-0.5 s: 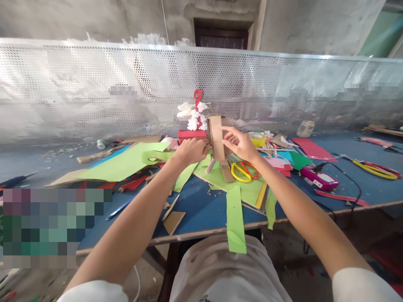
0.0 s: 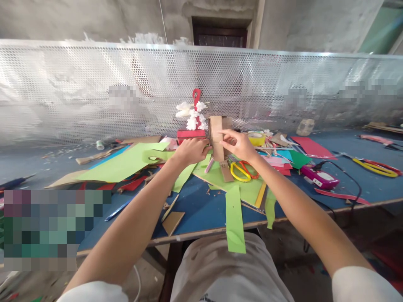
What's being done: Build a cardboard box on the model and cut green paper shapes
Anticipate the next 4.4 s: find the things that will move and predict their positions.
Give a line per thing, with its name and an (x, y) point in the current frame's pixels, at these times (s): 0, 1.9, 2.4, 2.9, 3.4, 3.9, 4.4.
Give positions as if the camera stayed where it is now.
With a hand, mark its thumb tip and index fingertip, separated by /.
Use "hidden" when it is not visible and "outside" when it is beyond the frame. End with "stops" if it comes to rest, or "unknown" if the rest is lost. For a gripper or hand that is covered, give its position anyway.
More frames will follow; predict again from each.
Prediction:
hexagonal cardboard box model: (218, 138) (207, 126) (207, 129) (210, 134) (212, 139) (217, 140) (217, 141)
blue hot glue gun: hidden (249, 152) (249, 152) (251, 139) (250, 119) (247, 122) (244, 123)
left hand: (208, 147)/(206, 147) (197, 148)/(198, 135) (195, 148)/(195, 136) unknown
right hand: (220, 143)/(216, 133) (233, 128)/(235, 133) (242, 151)/(253, 156) (246, 135)/(250, 141) (243, 122)/(241, 129) (240, 123)/(243, 135) (238, 124)/(243, 136)

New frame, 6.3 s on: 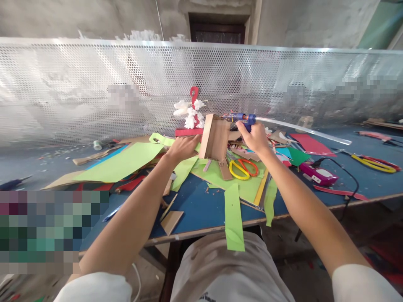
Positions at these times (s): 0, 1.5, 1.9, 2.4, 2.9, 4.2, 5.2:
hexagonal cardboard box model: (215, 138) (213, 137) (213, 137) (216, 138) (216, 138) (207, 129) (206, 128)
blue hot glue gun: (244, 119) (245, 119) (244, 119) (244, 119) (246, 119) (231, 136) (232, 135)
left hand: (192, 149)/(198, 139) (193, 149)/(196, 140) (192, 149)/(196, 140) (193, 150)/(199, 139) (194, 149)/(199, 139) (189, 146)/(190, 138) (190, 146)/(190, 138)
right hand: (237, 122)/(243, 133) (239, 121)/(247, 135) (238, 121)/(246, 136) (238, 121)/(246, 136) (239, 119)/(246, 134) (226, 141)/(233, 147) (226, 141)/(235, 147)

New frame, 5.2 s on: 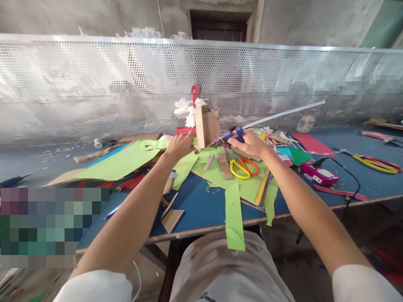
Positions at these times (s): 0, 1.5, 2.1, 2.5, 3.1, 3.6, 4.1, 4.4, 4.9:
hexagonal cardboard box model: (207, 128) (204, 127) (205, 127) (208, 127) (205, 127) (202, 131) (201, 131) (211, 134) (222, 139)
blue hot glue gun: (233, 134) (236, 134) (235, 133) (234, 134) (237, 131) (243, 128) (247, 144) (248, 151) (248, 151)
left hand: (191, 145)/(190, 137) (188, 145)/(188, 137) (189, 145)/(189, 137) (190, 145)/(191, 137) (188, 144)/(189, 137) (188, 145)/(187, 141) (190, 146)/(187, 140) (195, 147)/(195, 139) (203, 148)/(206, 142)
right hand: (228, 140)/(236, 146) (232, 139)/(233, 143) (230, 139)/(232, 144) (228, 139)/(230, 144) (233, 136)/(239, 144) (236, 143)/(244, 141) (243, 151)/(252, 153) (237, 135)/(242, 136) (222, 140)/(223, 134)

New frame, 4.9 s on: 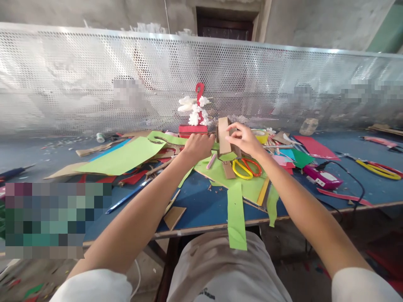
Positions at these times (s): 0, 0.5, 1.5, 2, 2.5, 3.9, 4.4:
hexagonal cardboard box model: (226, 138) (227, 137) (218, 124) (201, 120) (198, 118) (215, 124) (213, 125)
brown cardboard strip: (228, 169) (228, 169) (228, 169) (227, 167) hidden (246, 122) (248, 124)
left hand: (206, 146)/(209, 140) (205, 144)/(210, 140) (198, 142)/(199, 131) (191, 140)/(188, 131) (190, 139)/(187, 130) (193, 141)/(197, 131) (192, 140)/(195, 131)
right hand: (226, 139)/(227, 133) (227, 137)/(225, 135) (236, 127)/(237, 129) (218, 166)/(224, 161) unknown

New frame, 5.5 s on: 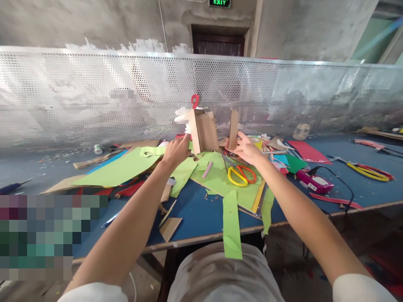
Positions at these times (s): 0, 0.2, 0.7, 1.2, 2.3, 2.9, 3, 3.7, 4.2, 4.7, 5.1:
hexagonal cardboard box model: (203, 132) (204, 132) (204, 133) (207, 137) (212, 140) (215, 141) (215, 142) (217, 143) (219, 144) (218, 141) (214, 143)
brown cardboard strip: (234, 130) (235, 133) (234, 135) (235, 126) (218, 142) (219, 143) (219, 143) (222, 145) (223, 145) (223, 141) (219, 143)
left hand: (186, 150)/(188, 140) (186, 150)/(188, 140) (187, 150)/(189, 141) (188, 151)/(191, 143) (191, 152)/(196, 143) (193, 153)/(198, 144) (193, 153)/(198, 144) (195, 149)/(201, 144) (198, 145)/(201, 145) (196, 152)/(200, 142) (196, 155)/(197, 148)
right hand: (232, 149)/(232, 134) (234, 141)/(235, 134) (235, 143)/(233, 130) (228, 141)/(235, 120) (218, 146)/(222, 146) (219, 144)/(221, 147) (219, 144)/(222, 146) (219, 139)/(225, 140) (223, 134)/(226, 139) (219, 144)/(222, 136) (215, 159)/(210, 153)

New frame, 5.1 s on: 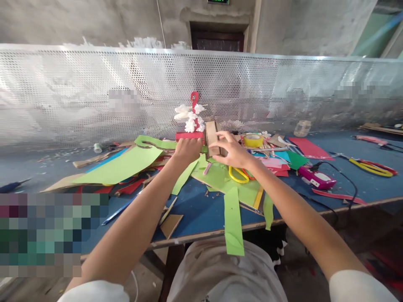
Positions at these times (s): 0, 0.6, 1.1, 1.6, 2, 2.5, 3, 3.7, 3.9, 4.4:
left hand: (196, 152)/(197, 145) (197, 151)/(197, 144) (196, 145)/(200, 139) (199, 143)/(203, 141) (197, 146)/(203, 142) (197, 148)/(202, 142) (202, 151)/(203, 140) (196, 143)/(200, 141) (196, 145)/(200, 141) (199, 149)/(202, 145)
right hand: (215, 156)/(211, 149) (218, 152)/(212, 150) (222, 140)/(220, 128) (225, 136)/(224, 124) (228, 135)/(225, 123) (228, 133)/(227, 122) (222, 138)/(229, 139) (229, 143)/(224, 132) (223, 155)/(219, 129) (219, 159)/(214, 131)

